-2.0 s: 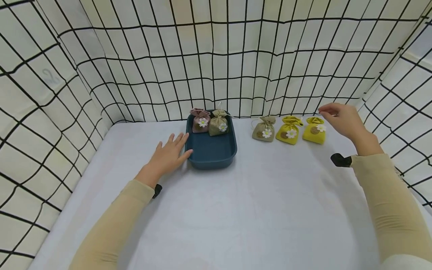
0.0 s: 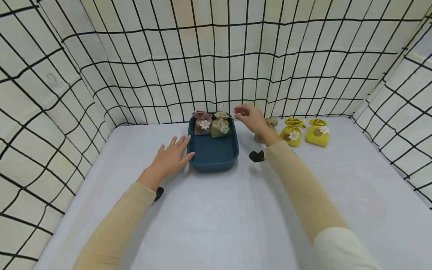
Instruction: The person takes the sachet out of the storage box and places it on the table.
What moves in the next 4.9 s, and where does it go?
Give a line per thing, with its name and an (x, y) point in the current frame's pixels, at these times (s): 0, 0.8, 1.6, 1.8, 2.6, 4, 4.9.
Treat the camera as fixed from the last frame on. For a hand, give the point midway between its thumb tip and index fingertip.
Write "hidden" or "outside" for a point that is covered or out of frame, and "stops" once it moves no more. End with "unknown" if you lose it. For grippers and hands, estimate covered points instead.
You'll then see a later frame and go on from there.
beige sachet with white flower: (220, 126) (219, 127) (219, 130) (218, 130) (218, 131) (228, 123) (254, 128)
right hand: (226, 113) (214, 118) (213, 126) (211, 128) (210, 130) (220, 120) (246, 126)

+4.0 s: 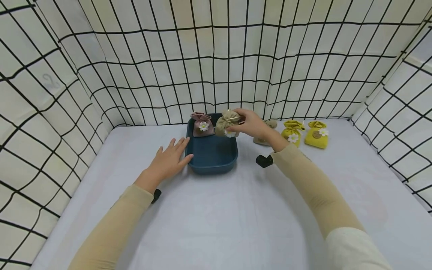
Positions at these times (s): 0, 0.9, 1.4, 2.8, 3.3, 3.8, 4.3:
beige sachet with white flower: (227, 125) (254, 131) (265, 140) (264, 157) stops
right hand: (219, 122) (246, 128) (259, 139) (259, 152) (261, 154) (262, 153) (267, 149)

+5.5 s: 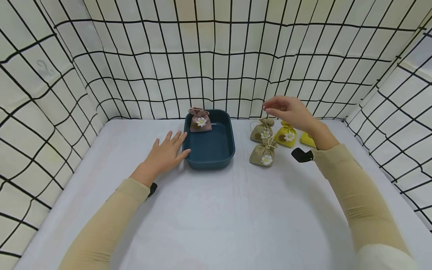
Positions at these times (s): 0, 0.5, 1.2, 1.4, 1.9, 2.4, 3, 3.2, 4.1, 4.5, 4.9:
right hand: (257, 110) (238, 100) (213, 101) (208, 103) (199, 107) (194, 115) (194, 121) stops

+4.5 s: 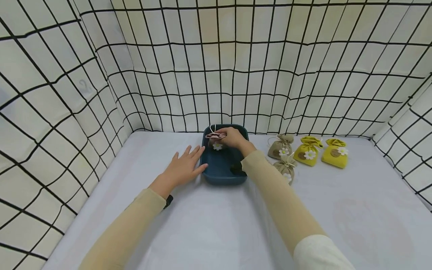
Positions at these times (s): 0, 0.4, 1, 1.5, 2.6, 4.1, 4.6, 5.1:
pink sachet with white flower: (216, 142) (218, 140) (221, 134) (224, 131) (256, 131) (324, 158) (322, 170) (319, 176)
right hand: (208, 136) (209, 135) (211, 129) (216, 125) (248, 125) (317, 153) (313, 165) (309, 171)

